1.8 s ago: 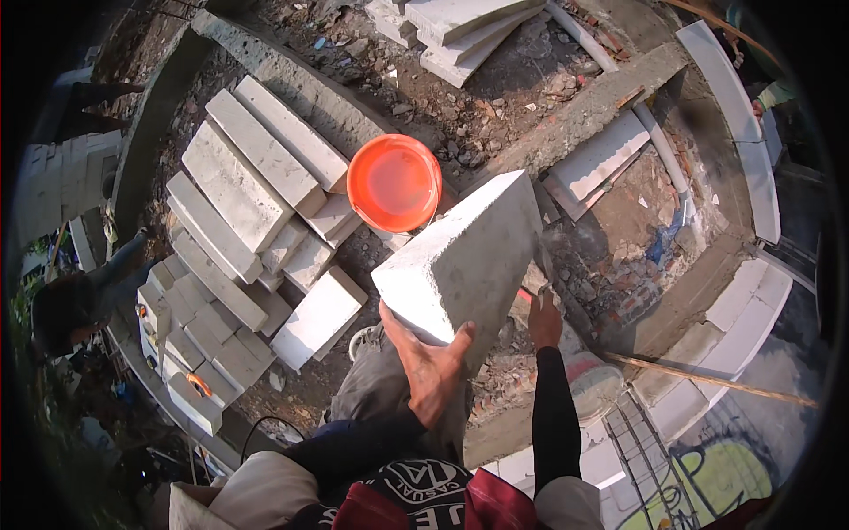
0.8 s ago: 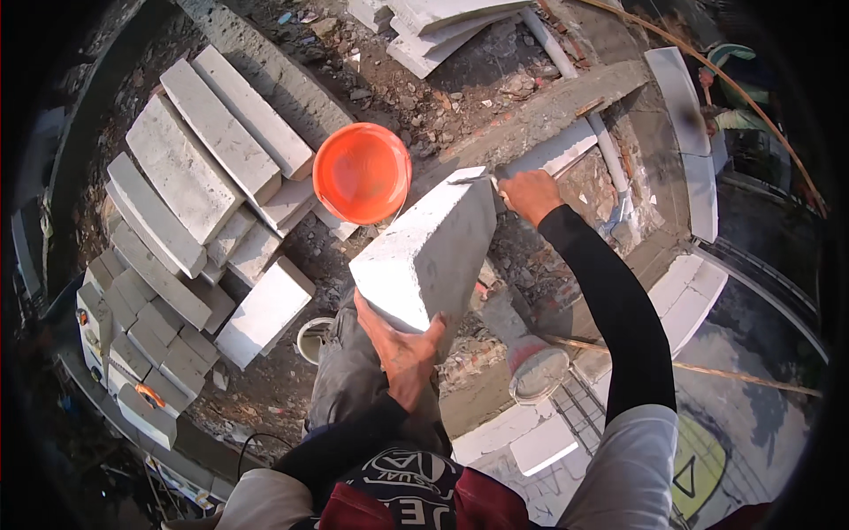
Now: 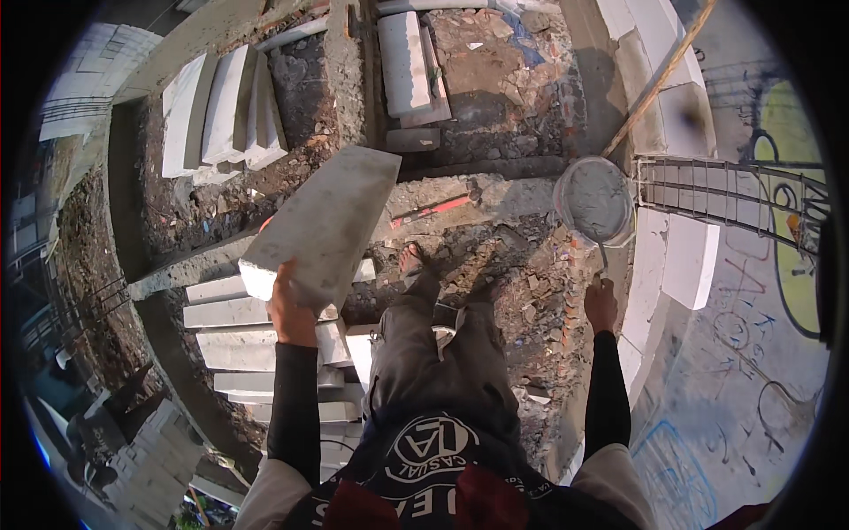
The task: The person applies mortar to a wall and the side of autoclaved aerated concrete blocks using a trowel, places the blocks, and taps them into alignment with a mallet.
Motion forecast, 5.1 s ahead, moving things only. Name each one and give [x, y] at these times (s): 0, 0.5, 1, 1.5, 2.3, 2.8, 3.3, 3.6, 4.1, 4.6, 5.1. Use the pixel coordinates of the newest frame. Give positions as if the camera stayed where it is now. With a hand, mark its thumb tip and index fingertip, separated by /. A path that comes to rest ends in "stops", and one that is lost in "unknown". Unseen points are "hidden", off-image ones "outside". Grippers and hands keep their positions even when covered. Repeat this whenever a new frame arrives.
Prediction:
white aerated concrete block: [322, 228] [318, 191] [334, 194] [331, 189] [356, 182] [336, 210] [372, 242] [515, 334] [622, 444] [681, 442] [694, 383]
wooden-handled trowel: [604, 261] [596, 240] [603, 255] stops
left hand: [301, 291]/[286, 260] [272, 224]/[239, 197] [288, 198]/[284, 195] [293, 206]/[287, 193] [306, 252]/[269, 166] [294, 283]/[251, 213] [253, 281]/[262, 185] [395, 324]/[473, 253] [619, 410]/[666, 380] [695, 408]/[715, 410] [702, 348]/[719, 352]
right hand: [594, 287]/[603, 280] [594, 250]/[594, 247] [365, 247]/[369, 220] [464, 249]/[481, 228] [426, 232]/[439, 175] [388, 213]/[358, 169] [411, 271]/[419, 207] [499, 359]/[545, 314] [589, 464]/[633, 438] [639, 484]/[672, 471] [667, 419]/[693, 409]

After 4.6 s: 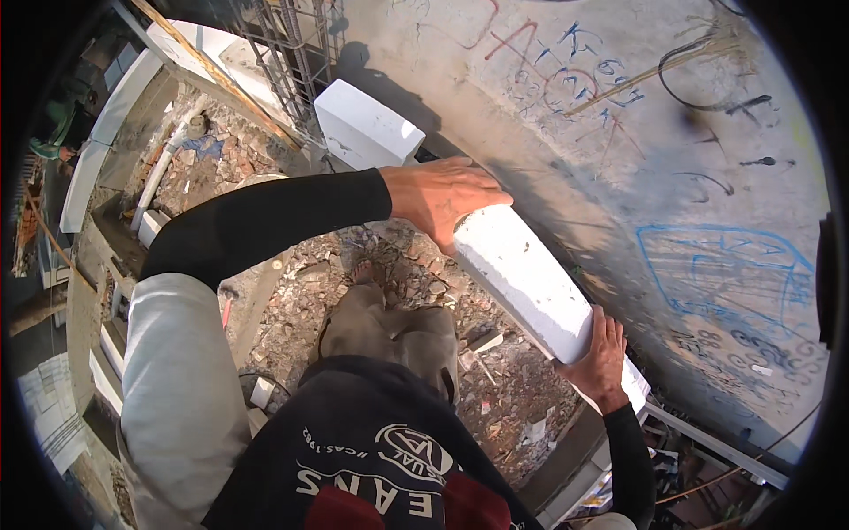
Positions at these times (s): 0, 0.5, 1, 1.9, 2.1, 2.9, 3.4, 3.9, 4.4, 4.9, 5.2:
white aerated concrete block: [528, 281] [510, 197] [458, 191] [454, 187] [455, 189] [454, 190] [457, 190] [454, 187] [458, 190] [486, 217] [486, 217]
left hand: [451, 245]/[507, 200] [446, 171]/[485, 140] [407, 175]/[443, 142] [403, 166]/[427, 144] [407, 167]/[425, 146] [406, 167]/[425, 145] [406, 168]/[424, 145] [402, 169]/[431, 139] [355, 308]/[333, 294] [263, 320]/[254, 322] [243, 336]/[227, 330]
right hand: [564, 364]/[595, 306] [547, 254]/[566, 208] [502, 244]/[515, 200] [495, 241]/[510, 199] [493, 243]/[510, 199] [495, 242]/[510, 196] [495, 243]/[512, 197] [495, 228]/[508, 196] [493, 214]/[508, 190] [487, 338]/[495, 327] [492, 368]/[498, 370]

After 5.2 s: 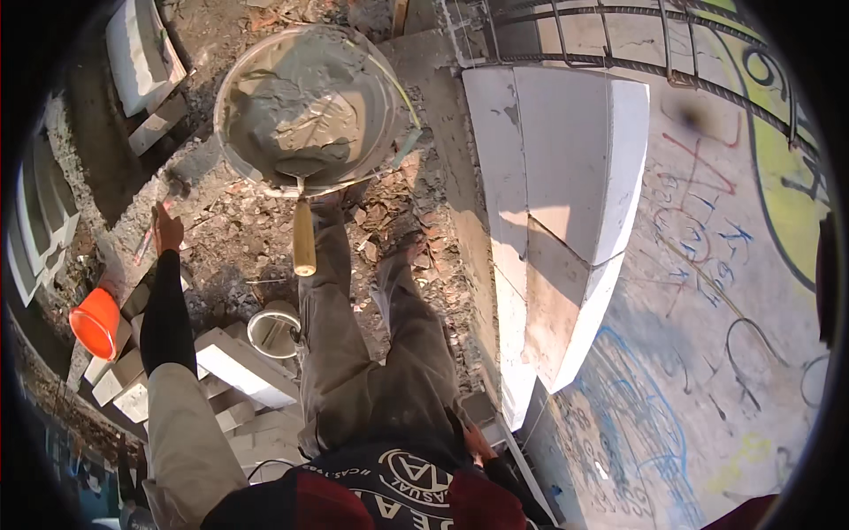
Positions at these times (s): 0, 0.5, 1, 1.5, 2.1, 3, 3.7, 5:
red-handled hammer: [154, 225] [166, 221] outside [566, 478] [542, 407] [569, 357] [560, 414] [598, 389]
left hand: [175, 215]/[157, 197] [171, 215]/[168, 212] [319, 391]/[311, 367] [552, 354]/[588, 330] [548, 220]/[603, 229] [556, 235]/[599, 237] [551, 224]/[599, 231] [575, 242]/[585, 243]
right hand: [454, 421]/[453, 415] [436, 414]/[440, 409] [421, 413]/[463, 373] [466, 425]/[474, 416] [471, 313]/[460, 307] [523, 260]/[520, 258] [510, 329]/[508, 325] [542, 387]/[530, 377]

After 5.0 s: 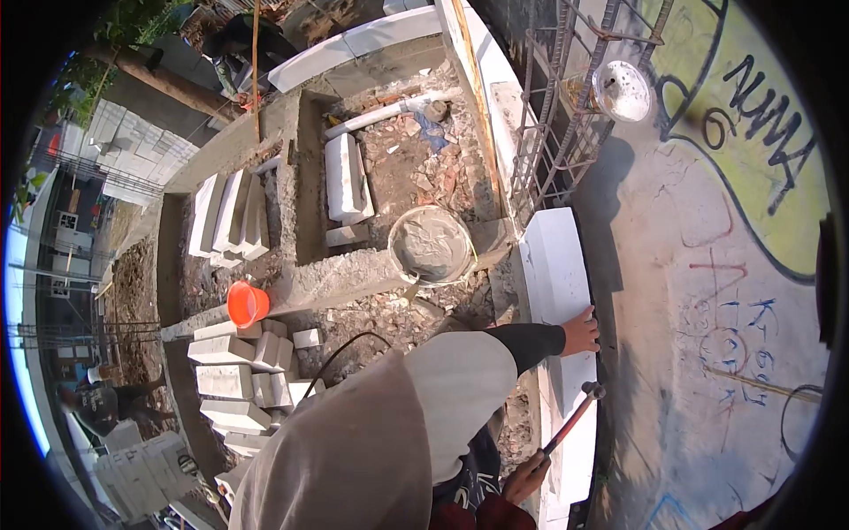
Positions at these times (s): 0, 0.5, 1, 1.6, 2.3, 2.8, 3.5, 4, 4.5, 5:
red-handled hammer: [570, 424] [559, 412] [555, 396] [548, 395] [526, 432] [479, 504] [537, 508] [545, 508] [487, 516] [571, 424]
left hand: [581, 344]/[592, 346] [578, 354]/[585, 357] [550, 336]/[589, 343] [561, 330]/[584, 313] [561, 324]/[582, 309] [543, 415]/[594, 414] [560, 391]/[592, 405] [567, 394]/[592, 403] [549, 430]/[591, 418] [562, 327]/[565, 274]
right hand: [539, 455]/[536, 457] [531, 438]/[526, 442] [520, 424]/[517, 429] [517, 420]/[512, 423] [491, 456]/[484, 455] [454, 504]/[442, 495] [527, 512]/[513, 509] [534, 511]/[521, 509] [464, 529]/[461, 526] [538, 466]/[544, 466]

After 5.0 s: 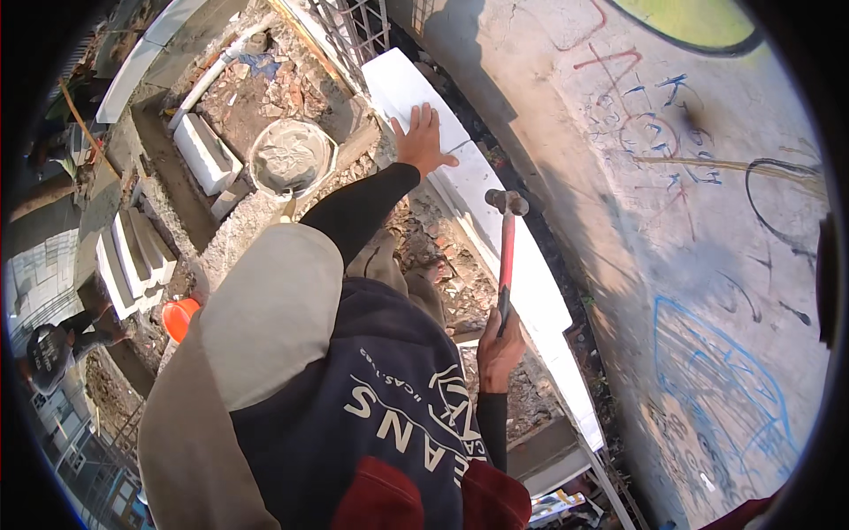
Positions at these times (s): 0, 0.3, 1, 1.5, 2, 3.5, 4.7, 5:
red-handled hammer: [507, 252] [482, 228] [478, 232] [508, 328] [536, 387] [532, 343] [523, 264] [523, 264]
left hand: [454, 163]/[432, 111] [459, 165]/[437, 114] [445, 162]/[424, 109] [431, 137]/[438, 88] [484, 242]/[536, 227] [462, 248]/[508, 221] [348, 301]/[338, 298] [331, 298]/[324, 291]
right hand: [494, 309]/[503, 307] [476, 277]/[486, 278] [465, 280]/[474, 283] [474, 347]/[483, 341] [507, 376]/[490, 372] [488, 370]/[502, 365] [474, 320]/[486, 307] [397, 306]/[405, 298]

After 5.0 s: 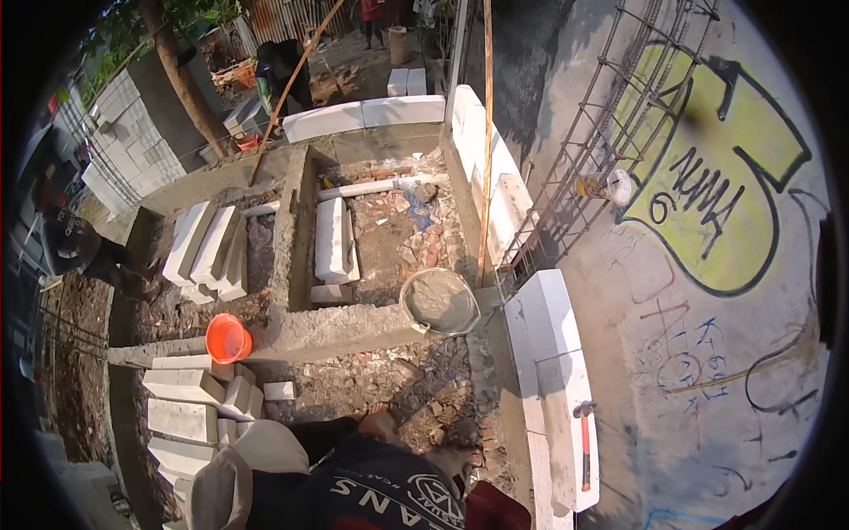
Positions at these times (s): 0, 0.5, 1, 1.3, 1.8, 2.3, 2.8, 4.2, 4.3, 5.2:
wooden-handled trowel: hidden hidden hidden hidden [429, 325] [429, 325] [431, 319] outside outside outside
pale bucket of mortar: [439, 302] [439, 302] [439, 302] [439, 302] [439, 302] [439, 305] [441, 305] [439, 306] [440, 304] [488, 494]
left hand: [403, 425]/[393, 418] [382, 409]/[372, 405] [381, 420]/[369, 416] [364, 420]/[350, 416] [363, 349]/[366, 353] [414, 300]/[413, 306] [423, 310]/[421, 309] [452, 275]/[441, 279] [457, 283]/[447, 284] [509, 477]/[503, 473]
right hand: [449, 460]/[455, 458] [431, 440]/[436, 440] [458, 459]/[460, 459] [457, 458]/[459, 459] [435, 466]/[438, 466] [412, 457]/[406, 465] [415, 343]/[420, 359] [379, 516]/[372, 505] [370, 525]/[366, 513] outside

